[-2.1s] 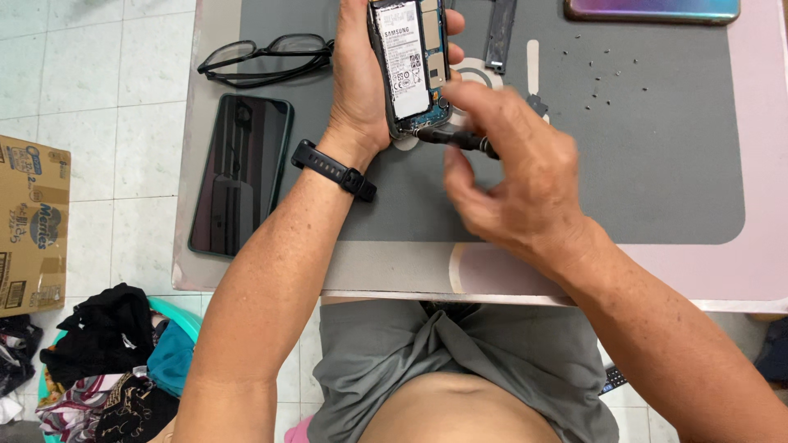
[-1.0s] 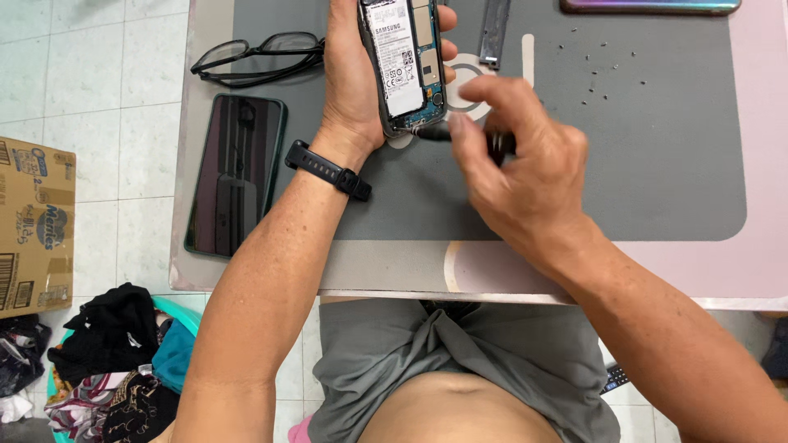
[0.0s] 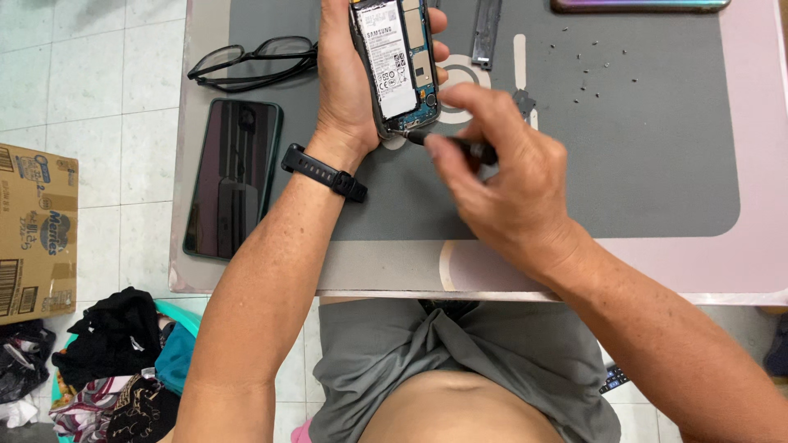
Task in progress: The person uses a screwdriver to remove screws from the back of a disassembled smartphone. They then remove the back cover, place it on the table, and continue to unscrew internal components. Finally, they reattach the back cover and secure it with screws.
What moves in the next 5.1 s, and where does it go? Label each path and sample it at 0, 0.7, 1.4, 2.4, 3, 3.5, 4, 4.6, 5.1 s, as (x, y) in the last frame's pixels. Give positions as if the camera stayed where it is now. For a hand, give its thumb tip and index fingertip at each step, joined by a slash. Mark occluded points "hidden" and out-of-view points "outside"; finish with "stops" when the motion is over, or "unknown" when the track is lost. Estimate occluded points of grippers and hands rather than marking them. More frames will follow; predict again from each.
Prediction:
right hand: (438, 139)/(448, 100) (457, 149)/(449, 89) (456, 130)/(466, 141) stops

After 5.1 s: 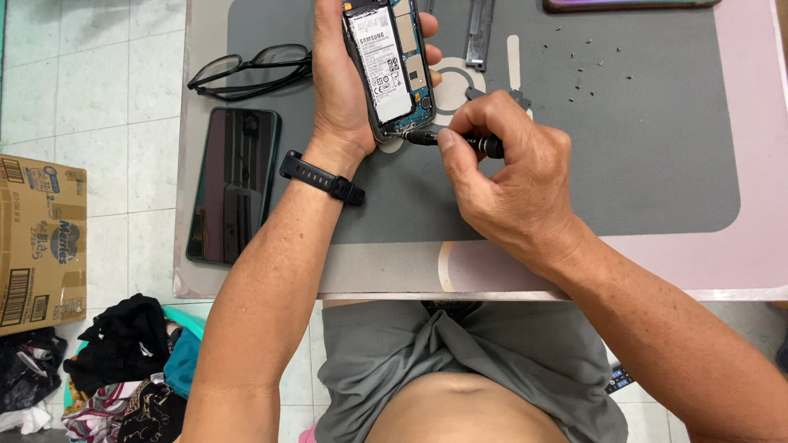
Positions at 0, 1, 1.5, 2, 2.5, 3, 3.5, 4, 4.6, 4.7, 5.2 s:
opened Samsung smartphone: (388, 57) (386, 57) (387, 56) (398, 55) (470, 48) (426, 73) (421, 72) (417, 72) stops
black precision screwdriver: (461, 143) (458, 143) (460, 143) (467, 142) (479, 178) (460, 185) (459, 188) (456, 185) (456, 185) (456, 185) (474, 191)
left hand: outside/(416, 16) outside/(416, 18) outside/(416, 21) outside/(426, 13) (474, 97)/(471, 16) (429, 41)/(451, 30) (419, 34)/(443, 23) (409, 29)/(437, 15) (405, 24)/(433, 13) stops
right hand: (453, 134)/(461, 142) (450, 134)/(461, 145) (452, 133)/(462, 145) (465, 130)/(476, 144) (480, 180)/(478, 173) (458, 187)/(457, 175) (458, 190)/(456, 180) (455, 188)/(454, 177) (454, 187)/(453, 176) (455, 187)/(454, 176) (474, 189)/(470, 180)

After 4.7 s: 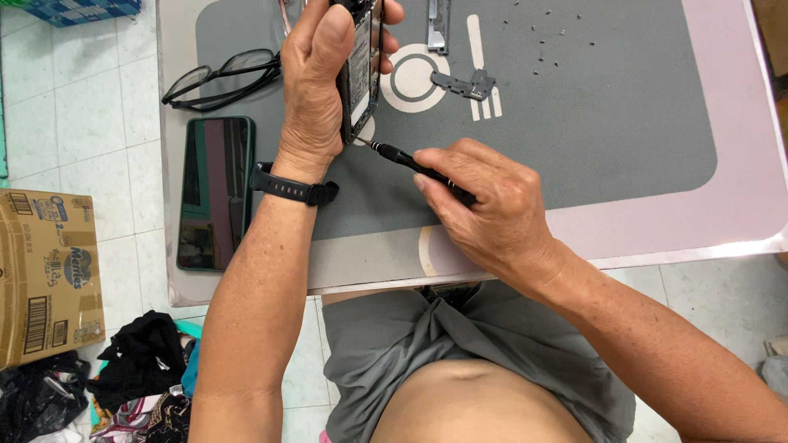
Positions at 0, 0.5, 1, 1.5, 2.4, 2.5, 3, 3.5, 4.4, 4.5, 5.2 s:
opened Samsung smartphone: (362, 59) (360, 62) (363, 67) (388, 113) (382, 110) (382, 110) (382, 110) (382, 110) (375, 105) (364, 92) (285, 10)
black precision screwdriver: (421, 169) (439, 172) (547, 154) (651, 127) (667, 133) (702, 133) outside (676, 152) (469, 156) (461, 149) (456, 125)
tiny screw: hidden hidden hidden (580, 88) (581, 96) (579, 96) (569, 95) (558, 94) stops
left hand: (342, 13)/(374, 3) (338, 14)/(376, 5) outside/(379, 19) (348, 60)/(358, 90) (564, 93)/(557, 106) (557, 92)/(541, 101) (579, 369)/(578, 369) outside (388, 96)/(354, 85) (366, 73)/(360, 105) outside
right hand: (421, 171)/(417, 160) (439, 171)/(433, 162) (543, 157)/(541, 147) (663, 135)/(662, 121) (677, 141)/(672, 127) (713, 140)/(711, 127) outside (728, 129)/(687, 134) (413, 131)/(429, 159) (402, 124)/(407, 152) (420, 46)/(402, 112)

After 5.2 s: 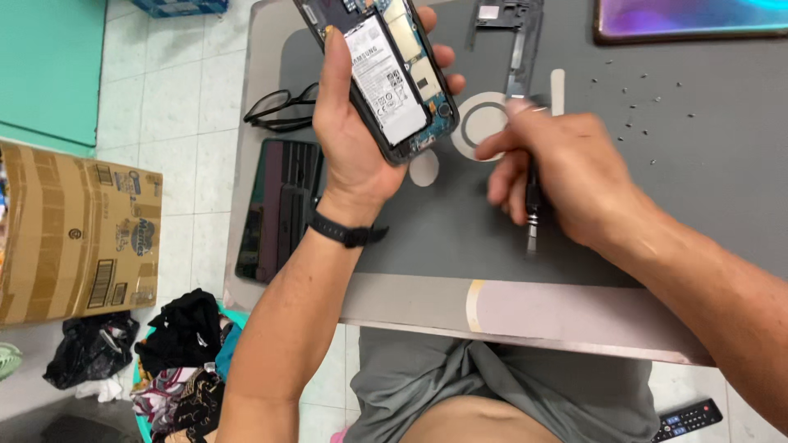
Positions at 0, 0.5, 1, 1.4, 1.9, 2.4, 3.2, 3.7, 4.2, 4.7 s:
opened Samsung smartphone: (384, 68) (364, 76) (372, 76) (370, 77) (373, 78) (375, 75) (372, 75) (370, 74) (376, 74) (381, 74)
black precision screwdriver: (533, 185) (463, 195) (460, 202) (465, 195) (465, 205) (457, 206) (453, 212) (454, 217) (445, 219) (444, 221)
left hand: (332, 38)/(409, 15) (308, 43)/(394, 13) (318, 40)/(405, 16) (318, 41)/(404, 16) (326, 43)/(410, 15) (325, 39)/(405, 10) (322, 41)/(404, 11) (321, 38)/(401, 10) (332, 40)/(406, 13) (343, 44)/(414, 19)
right hand: (508, 103)/(477, 162) (453, 215)/(452, 186) (444, 212)/(442, 193) (453, 205)/(444, 188) (461, 220)/(445, 189) (452, 223)/(437, 193) (448, 229)/(430, 200) (447, 228)/(435, 204) (440, 231)/(429, 212) (439, 230)/(428, 213)

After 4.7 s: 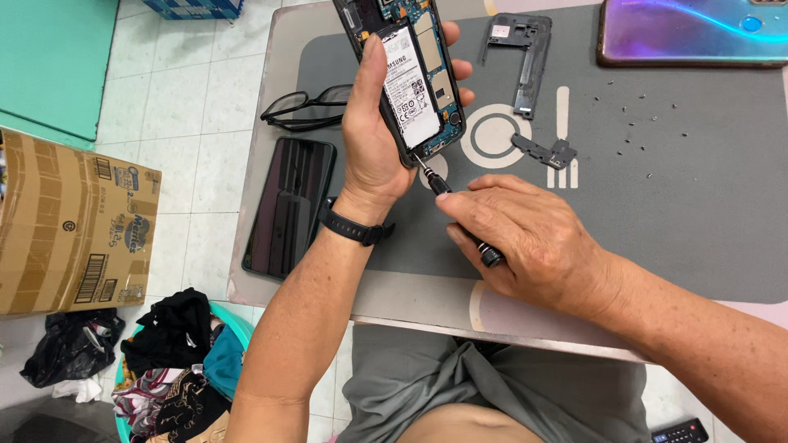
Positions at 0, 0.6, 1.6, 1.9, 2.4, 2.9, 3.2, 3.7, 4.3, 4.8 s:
black precision screwdriver: (458, 215) (462, 216) (466, 215) (473, 218) (490, 191) (481, 199) (488, 190) (480, 201) (466, 216) (476, 215)
left hand: (374, 46)/(438, 29) (370, 46)/(433, 26) (365, 43)/(445, 27) stops
right hand: (452, 224)/(445, 207) (455, 224)/(447, 206) (460, 229)/(447, 205) (464, 228)/(454, 208) (480, 193)/(465, 177) (474, 209)/(462, 182) (483, 193)/(467, 178) (474, 209)/(461, 186) (458, 230)/(449, 208) (470, 226)/(457, 204)

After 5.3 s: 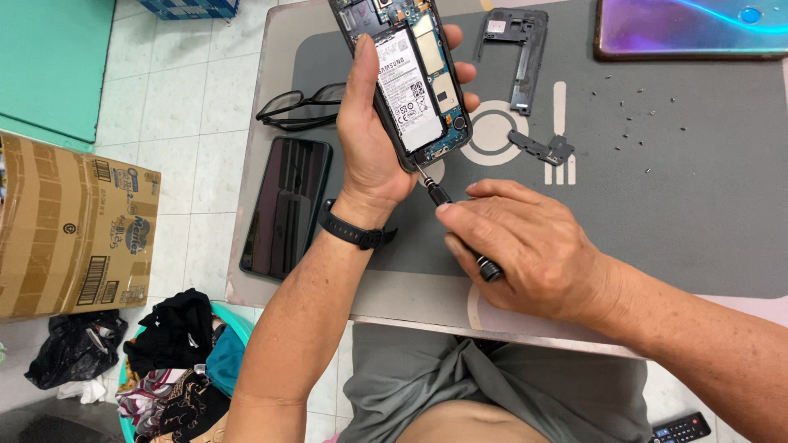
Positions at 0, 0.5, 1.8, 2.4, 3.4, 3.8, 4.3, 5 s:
opened Samsung smartphone: (404, 79) (401, 80) (442, 90) (442, 89) (406, 86) (406, 85) (407, 85) (413, 85)
black precision screwdriver: (457, 224) (475, 239) (491, 173) (505, 155) (509, 206) (507, 205) (499, 210) (600, 95)
left hand: (364, 43)/(435, 25) (362, 46)/(434, 29) (421, 71)/(481, 49) (412, 60)/(493, 57) (358, 51)/(446, 35) (357, 51)/(441, 33) (354, 52)/(439, 30) (339, 52)/(457, 26)
right hand: (448, 236)/(444, 218) (453, 247)/(460, 223) (472, 174)/(464, 172) (452, 173)/(480, 189) (491, 207)/(495, 199) (490, 208)/(491, 198) (481, 215)/(483, 201) (586, 112)/(587, 76)

